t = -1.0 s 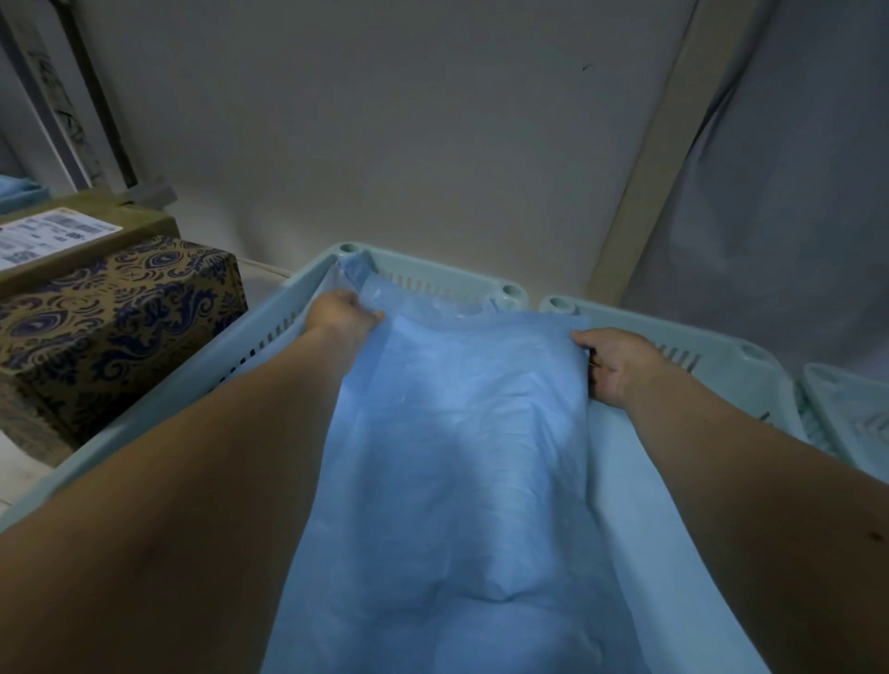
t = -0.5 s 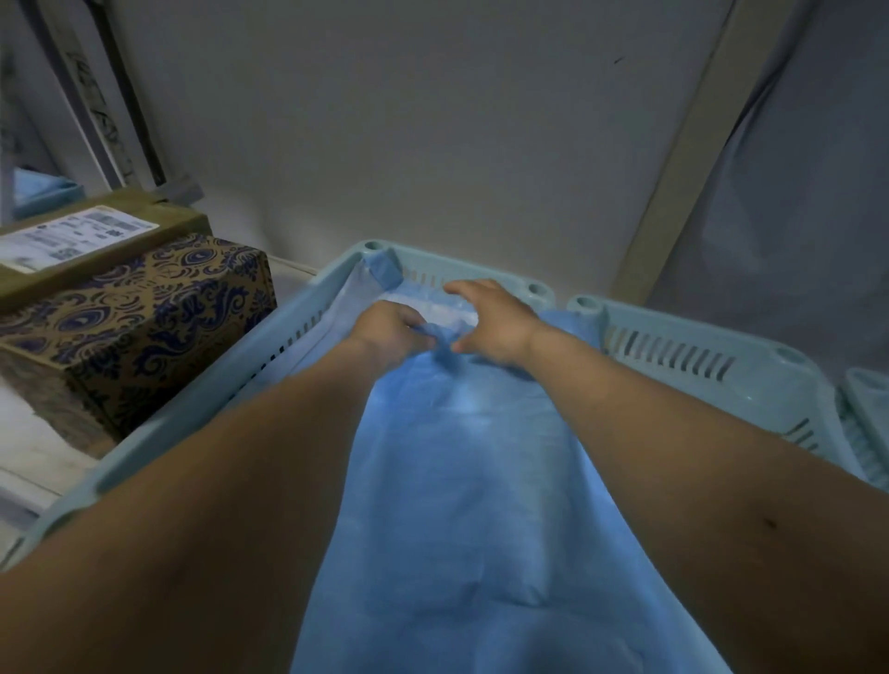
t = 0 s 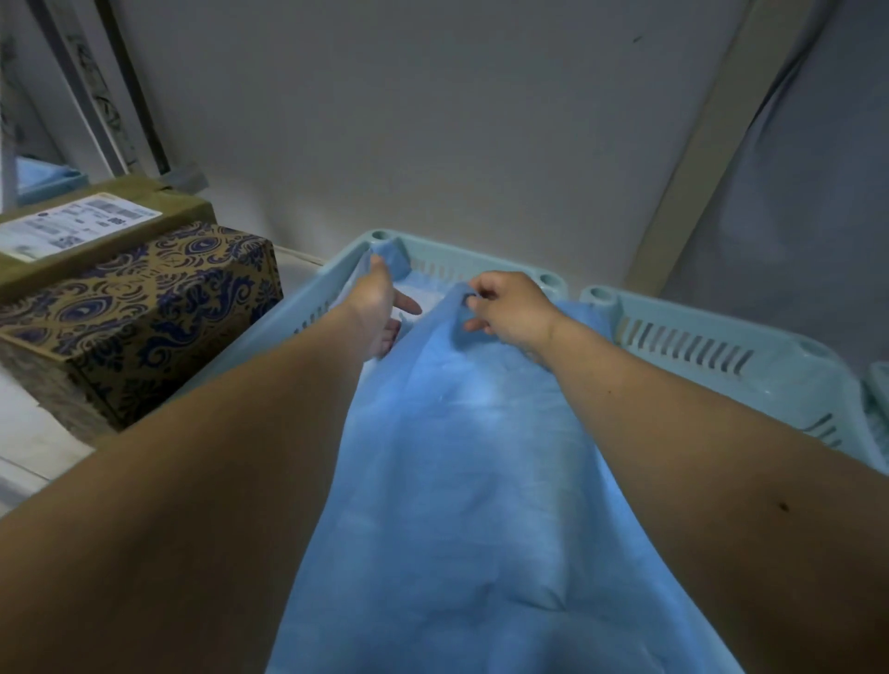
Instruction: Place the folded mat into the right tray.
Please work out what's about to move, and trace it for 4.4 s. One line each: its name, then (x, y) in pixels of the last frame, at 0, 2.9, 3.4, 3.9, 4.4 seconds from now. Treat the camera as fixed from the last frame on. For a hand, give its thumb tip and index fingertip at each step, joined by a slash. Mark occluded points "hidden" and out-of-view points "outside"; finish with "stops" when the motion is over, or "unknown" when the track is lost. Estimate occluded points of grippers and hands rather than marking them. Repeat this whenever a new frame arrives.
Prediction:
blue absorbent mat: (465, 479) (475, 508) (478, 502) (473, 500) (489, 497)
right hand: (468, 298)/(468, 304) (590, 339)/(582, 370) (603, 435)/(598, 443) (607, 441)/(605, 452) (630, 441)/(649, 396)

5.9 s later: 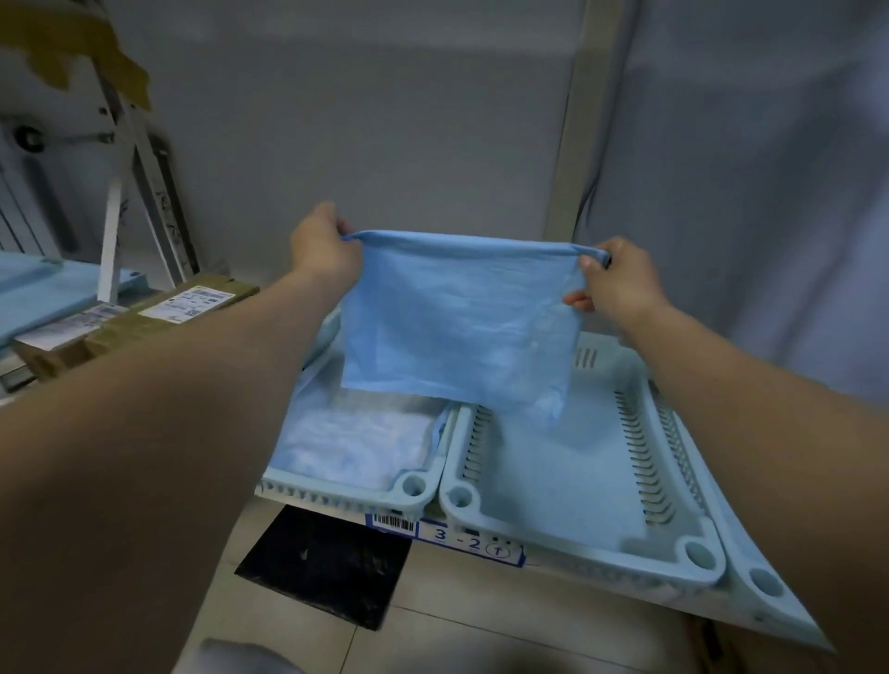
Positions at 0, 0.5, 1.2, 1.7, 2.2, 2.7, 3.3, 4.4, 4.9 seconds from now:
blue absorbent mat: (463, 317) (560, 325) (563, 429) (562, 459) (556, 455) (558, 458) (558, 443) (572, 451) (569, 433)
left hand: (346, 243)/(349, 237) (467, 267)/(478, 268) (471, 423)/(469, 421) (544, 452)/(533, 422) (549, 441)/(523, 417) (537, 442)/(526, 408) (538, 480)/(539, 475) (527, 488)/(520, 489) (513, 411)/(504, 425)
right hand: (587, 256)/(587, 259) (672, 313)/(668, 303) (662, 469)/(664, 476) (590, 440)/(597, 431) (565, 449)/(580, 430) (574, 438)/(589, 421) (585, 525)/(595, 491) (698, 477)/(646, 473) (660, 409)/(652, 404)

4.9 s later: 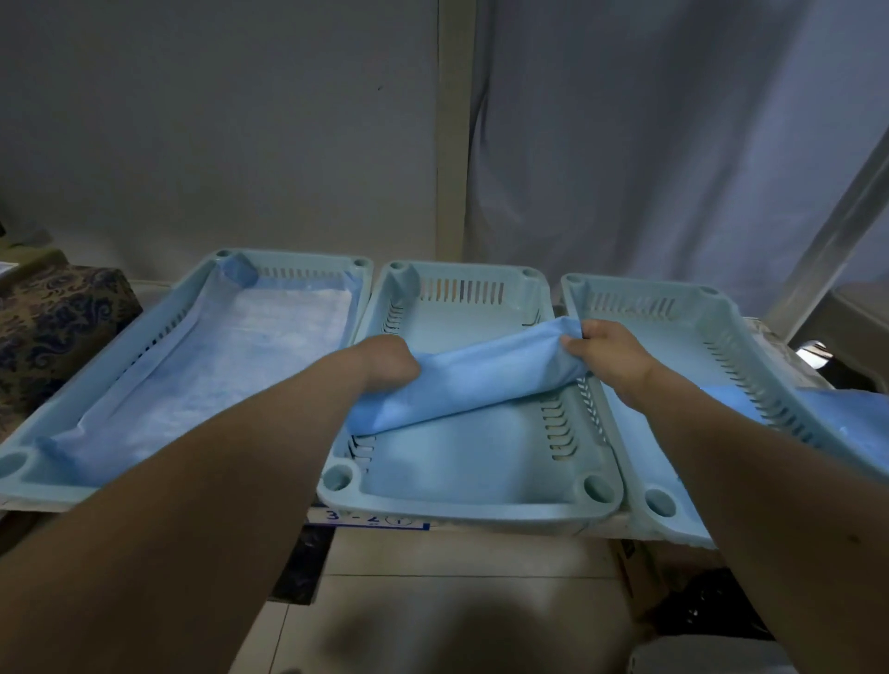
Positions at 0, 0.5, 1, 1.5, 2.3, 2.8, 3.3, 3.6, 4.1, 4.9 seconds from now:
left hand: (406, 363)/(398, 380) (394, 337)/(392, 332) (443, 339)/(433, 311) (471, 381)/(457, 346) (472, 378)/(447, 351) (501, 409)/(494, 374) (507, 416)/(495, 376) (507, 416)/(493, 378) (505, 406)/(490, 372) (505, 392)/(499, 360)
right hand: (560, 339)/(553, 334) (555, 321)/(558, 324) (547, 330)/(553, 317) (476, 359)/(489, 342) (484, 366)/(512, 346) (533, 367)/(530, 347) (518, 368)/(517, 352) (517, 375)/(518, 353) (527, 368)/(544, 352) (547, 335)/(561, 338)

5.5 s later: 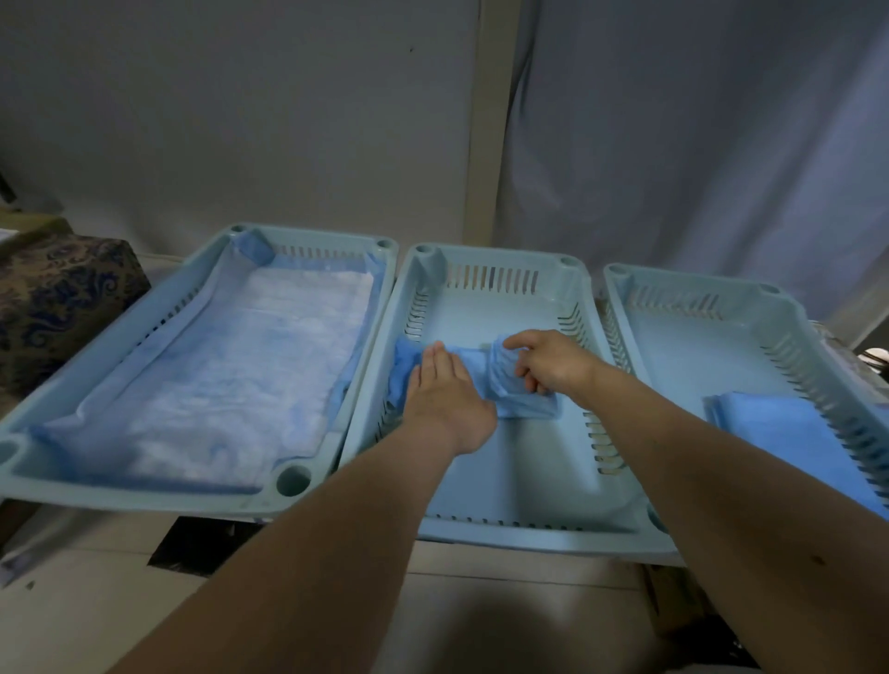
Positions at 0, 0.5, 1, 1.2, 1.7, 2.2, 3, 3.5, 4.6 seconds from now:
blue absorbent mat: (483, 375) (470, 369) (461, 367) (463, 368) (475, 372) (492, 360) (512, 356) (514, 365) (512, 366)
left hand: (486, 393)/(450, 345) (505, 425)/(501, 368) (498, 425)/(491, 367) (479, 401)/(469, 381) (444, 382)/(416, 380) (461, 363)/(454, 355) (556, 415)/(550, 374) (556, 430)/(554, 366) (484, 375)/(460, 364)
right hand: (529, 361)/(501, 355) (487, 368)/(496, 345) (487, 368)/(491, 347) (485, 372)/(495, 338) (518, 399)/(504, 376) (515, 404)/(501, 376) (534, 327)/(521, 324) (505, 357)/(500, 349) (531, 375)/(535, 374)

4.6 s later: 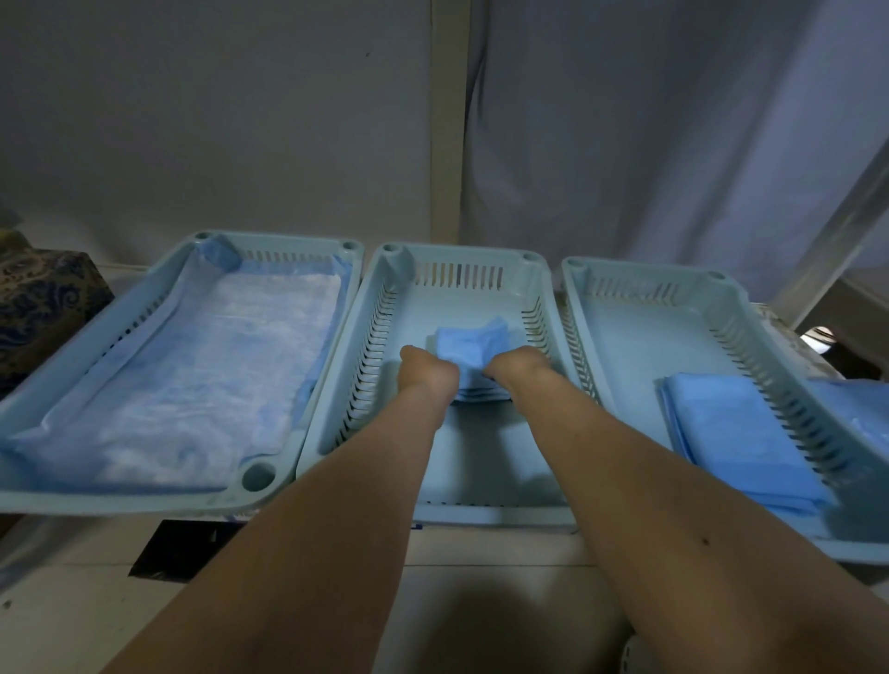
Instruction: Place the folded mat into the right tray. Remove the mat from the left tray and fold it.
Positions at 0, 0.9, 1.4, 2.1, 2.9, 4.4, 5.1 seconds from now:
blue absorbent mat: (472, 359) (697, 363) (696, 407) (679, 408) (698, 391) stops
blue absorbent mat with white padding: (208, 364) (208, 364) (208, 364) (208, 364) (208, 364) (227, 351) (219, 355)
left hand: (447, 369)/(425, 359) (706, 398)/(706, 370) (718, 429)/(727, 371) (705, 453)/(710, 398) (636, 386)/(645, 382) (73, 432)/(45, 409) (185, 446)/(170, 444)
right hand: (493, 367)/(498, 365) (784, 393)/(770, 362) (766, 412)/(765, 366) (723, 428)/(718, 392) (682, 351)/(689, 367) (261, 448)/(257, 437) (234, 483)/(257, 467)

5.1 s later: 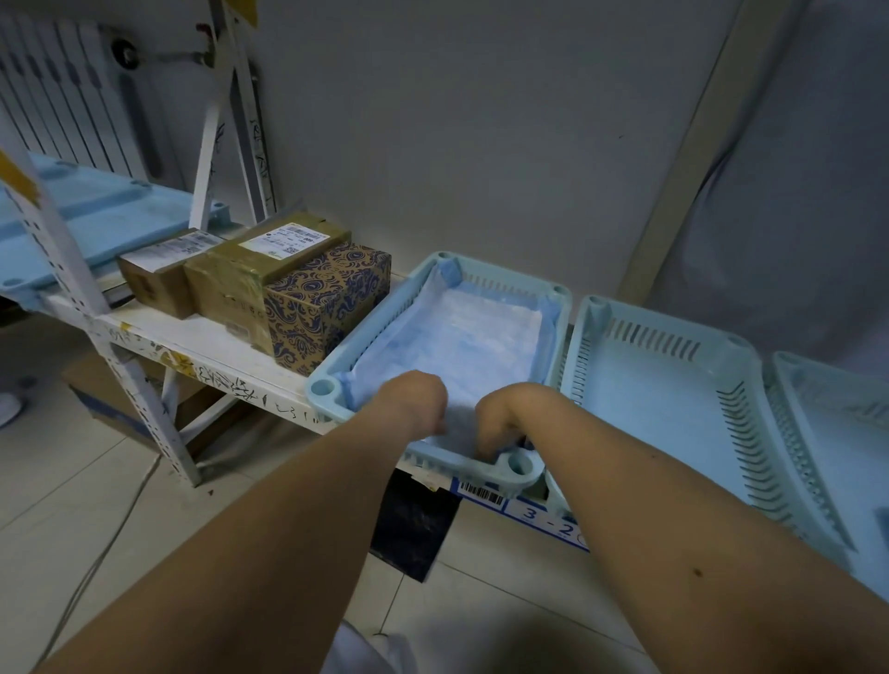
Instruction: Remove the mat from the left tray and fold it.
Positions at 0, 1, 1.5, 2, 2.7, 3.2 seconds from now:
blue absorbent mat with white padding: (456, 354) (452, 333) (478, 314) (516, 341) (491, 366) (478, 367)
left hand: (440, 419)/(426, 414) (426, 370)/(416, 352) unknown
right hand: (480, 461)/(498, 455) (522, 308)/(514, 313) (620, 255)/(611, 263) (730, 295)/(727, 300) (687, 368)/(662, 375) (608, 313)/(588, 347)

